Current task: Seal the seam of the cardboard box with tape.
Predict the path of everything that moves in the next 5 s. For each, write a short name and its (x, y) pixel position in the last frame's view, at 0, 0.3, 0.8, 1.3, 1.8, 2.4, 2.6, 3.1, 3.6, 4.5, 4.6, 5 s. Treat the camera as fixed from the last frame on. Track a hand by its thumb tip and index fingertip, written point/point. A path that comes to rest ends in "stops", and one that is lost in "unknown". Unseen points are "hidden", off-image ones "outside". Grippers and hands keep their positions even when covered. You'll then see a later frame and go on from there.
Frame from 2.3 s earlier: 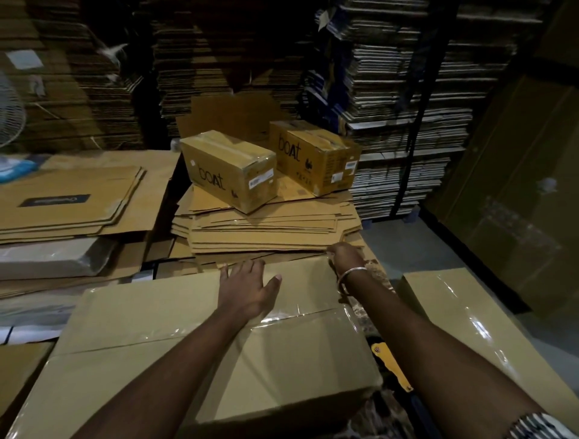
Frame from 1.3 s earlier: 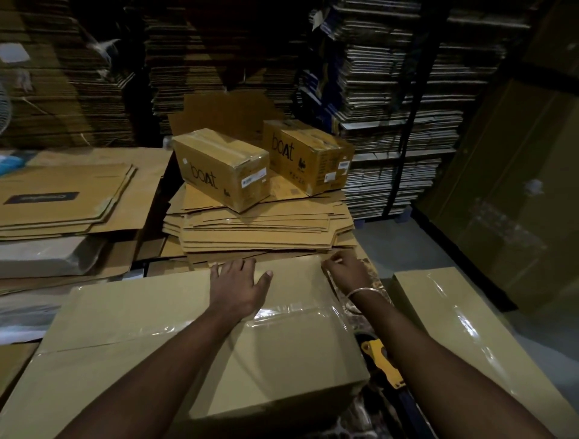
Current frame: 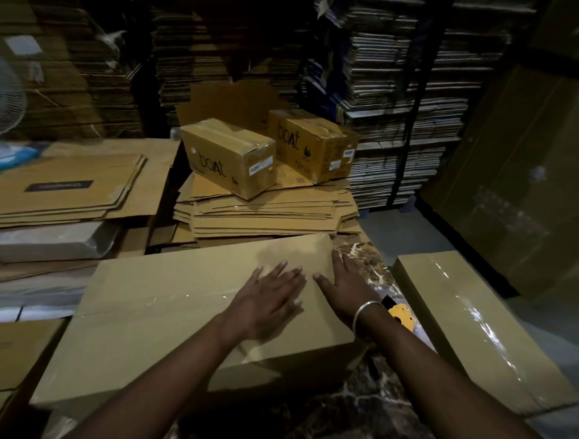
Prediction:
long plain tan cardboard box: (208, 317) (208, 316) (202, 317) (201, 321) (210, 320) (205, 320) (202, 323) (194, 324) (189, 327) (164, 340) (166, 339) (178, 331)
left hand: (300, 301)/(304, 272) (259, 320)/(269, 287) (230, 328)/(236, 293) (238, 321)/(242, 290) (217, 325)/(215, 294) (163, 335)/(168, 299) (144, 342)/(159, 303) (127, 331)/(128, 289) (61, 332)/(65, 308) (43, 384)/(57, 353) (45, 384)/(60, 353) (57, 325)/(57, 302)
right hand: (316, 272)/(334, 247) (313, 276)/(331, 250) (317, 287)/(307, 283) (305, 305)/(297, 292) (293, 304)/(292, 295) (305, 297)/(305, 289) (305, 298)/(306, 290) (200, 315)/(242, 291) (198, 310)/(220, 309) (19, 382)/(71, 310) (33, 372)/(74, 310) (62, 348)/(87, 305)

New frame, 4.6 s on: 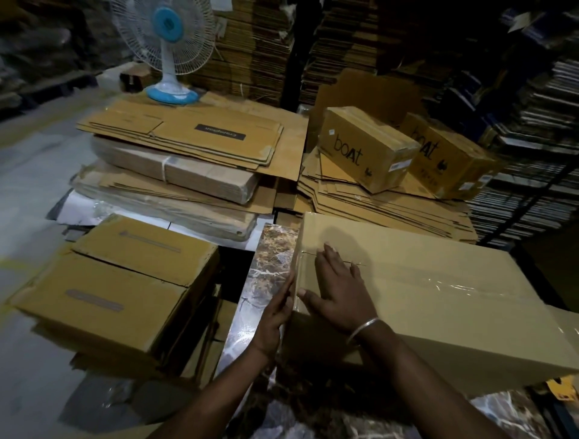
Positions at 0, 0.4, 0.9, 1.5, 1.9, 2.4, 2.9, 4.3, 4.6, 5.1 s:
long plain tan cardboard box: (421, 301) (422, 298) (419, 296) (416, 297) (415, 296) (414, 295) (411, 298) (390, 295) (391, 293) (497, 291)
left hand: (299, 298)/(294, 277) (299, 254)/(294, 235) (315, 219)/(305, 212) (303, 219)/(309, 216) (301, 217)/(307, 233) (304, 215)/(307, 234) (314, 221)/(287, 214) (354, 277)/(343, 266) (364, 262)/(354, 247) (470, 250)/(440, 235)
right hand: (300, 286)/(319, 247) (315, 275)/(326, 246) (314, 275)/(326, 246) (313, 277)/(326, 249) (314, 279)/(325, 250) (316, 278)/(327, 262) (324, 278)/(333, 259) (423, 300)/(449, 295) (425, 292)/(439, 306) (549, 278)/(571, 295)

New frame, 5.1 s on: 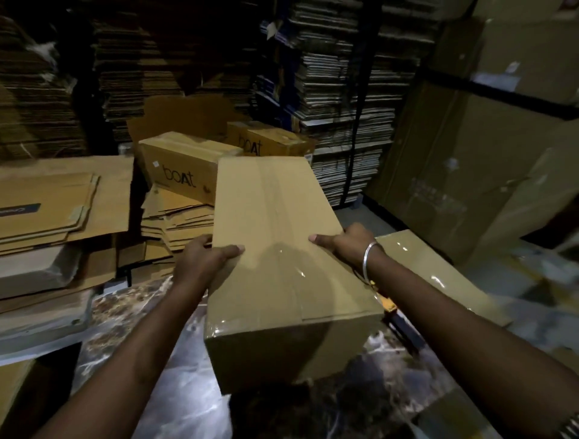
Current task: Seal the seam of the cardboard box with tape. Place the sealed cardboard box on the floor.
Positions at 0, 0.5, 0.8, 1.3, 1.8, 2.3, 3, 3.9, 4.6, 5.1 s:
long plain tan cardboard box: (282, 267) (494, 207) (527, 208) (512, 230) (505, 238) (504, 241) (507, 238) hidden hidden hidden
yellow-brown cardboard box with gray stripes: (14, 394) (14, 394) (14, 394) (14, 394) (14, 394) (14, 394) (14, 394) (14, 394) (14, 394) outside
left hand: (242, 245)/(223, 240) (434, 201)/(411, 200) (481, 215)/(448, 209) (492, 244)/(459, 237) (475, 262)/(453, 247) (478, 263)/(448, 243) (455, 244)/(438, 244) (135, 380)/(153, 370) outside outside
right hand: (310, 237)/(331, 242) (476, 186)/(483, 193) (508, 198)/(515, 204) (508, 227)/(499, 229) (503, 239)/(504, 236) (500, 241)/(499, 235) (487, 232)/(485, 221) (191, 364)/(196, 353) (24, 437)/(34, 426) outside

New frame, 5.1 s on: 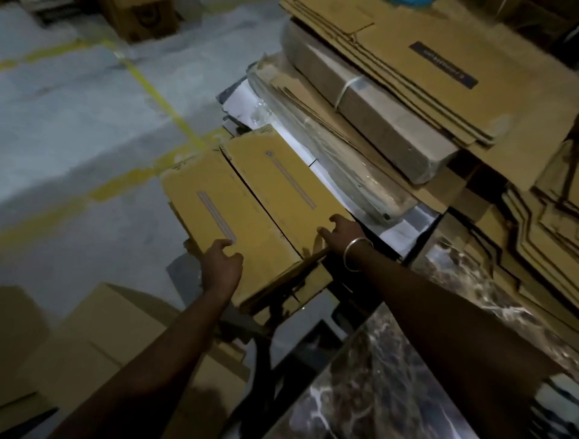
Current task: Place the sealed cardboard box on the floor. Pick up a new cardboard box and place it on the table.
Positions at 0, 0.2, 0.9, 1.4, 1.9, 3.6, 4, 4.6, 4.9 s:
yellow-brown cardboard box with gray stripes: (258, 213) (253, 208) (267, 205) (433, 306) outside outside outside outside outside
left hand: (238, 254)/(229, 241) (239, 253)/(206, 239) (220, 224)/(193, 232) (337, 295)/(280, 290) outside outside outside outside outside
right hand: (317, 228)/(331, 222) (311, 215)/(334, 206) (315, 186)/(356, 182) (560, 325)/outside outside outside unknown

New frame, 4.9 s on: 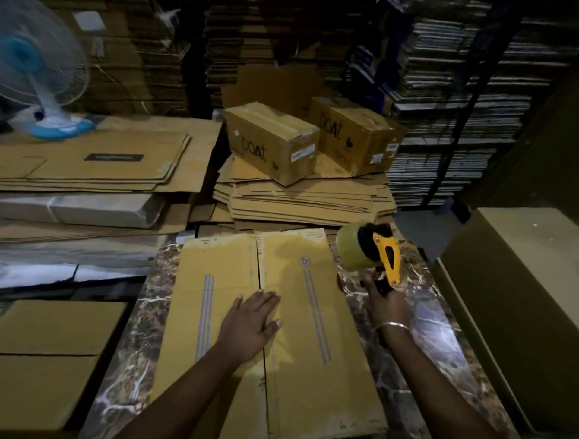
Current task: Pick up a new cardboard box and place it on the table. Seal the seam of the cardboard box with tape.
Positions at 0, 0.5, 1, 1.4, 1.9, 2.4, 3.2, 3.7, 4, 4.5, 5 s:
yellow-brown cardboard box with gray stripes: (264, 335) (263, 330) (263, 330) (263, 330) (263, 330) (263, 330) (268, 317) (271, 316) (271, 320) (271, 323) (275, 329)
yellow and black tape dispenser: (378, 255) (304, 271) (316, 275) (316, 275) (315, 274) (308, 269) (270, 255) (264, 235) (261, 237) (258, 241) (258, 252)
left hand: (282, 320)/(277, 293) (273, 299)/(277, 293) (276, 275)/(297, 298) (287, 281)/(300, 299) (287, 290)/(289, 295) (272, 284)/(276, 286) (257, 236)/(256, 239) (255, 226)/(258, 228) (250, 233)/(256, 236) (254, 232)/(254, 235) (257, 233)/(252, 241)
right hand: (364, 276)/(366, 300) (318, 288)/(302, 317) (324, 290)/(304, 320) (323, 292)/(303, 321) (324, 292)/(307, 322) (318, 287)/(300, 317) (274, 275)/(268, 306) (262, 250)/(258, 278) (261, 253)/(256, 282) (263, 252)/(258, 285) (261, 264)/(259, 299)

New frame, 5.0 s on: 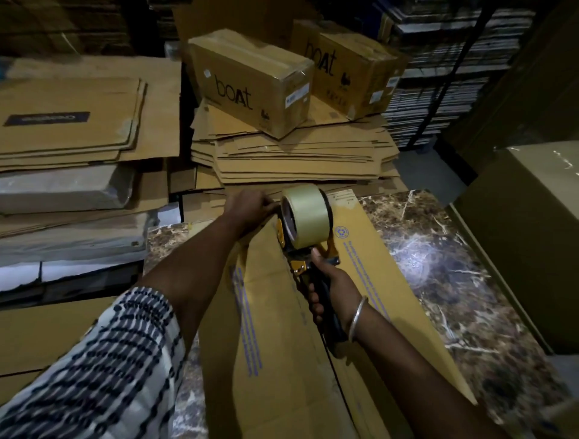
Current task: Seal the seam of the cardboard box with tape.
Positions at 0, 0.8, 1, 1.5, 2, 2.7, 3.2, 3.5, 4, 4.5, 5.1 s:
yellow-brown cardboard box with gray stripes: (312, 308) (311, 314) (311, 299) (304, 281) (306, 286) (301, 264) (301, 264) (295, 248) (290, 236) stops
yellow and black tape dispenser: (305, 235) (311, 268) (309, 250) (316, 249) (324, 272) (333, 270) (342, 291) (333, 269) (336, 267) (354, 290) (375, 331)
left hand: (276, 204)/(269, 213) (286, 238)/(296, 218) (286, 223)/(288, 208) (286, 213)/(289, 191) (304, 251)/(312, 225) (306, 231)/(306, 203) (321, 265)/(324, 236) (307, 246)/(311, 222) (304, 239)/(311, 215) (329, 263)/(336, 236) (337, 269)/(346, 245)
right hand: (309, 249)/(313, 291) (318, 287)/(324, 332) (315, 265)/(321, 308) (322, 264)/(333, 308) (331, 290)/(341, 334) (344, 287)/(352, 333) (357, 313)/(350, 354) (339, 284)/(328, 310) (350, 287)/(334, 309) (369, 316)/(346, 324) (389, 366)/(391, 398)

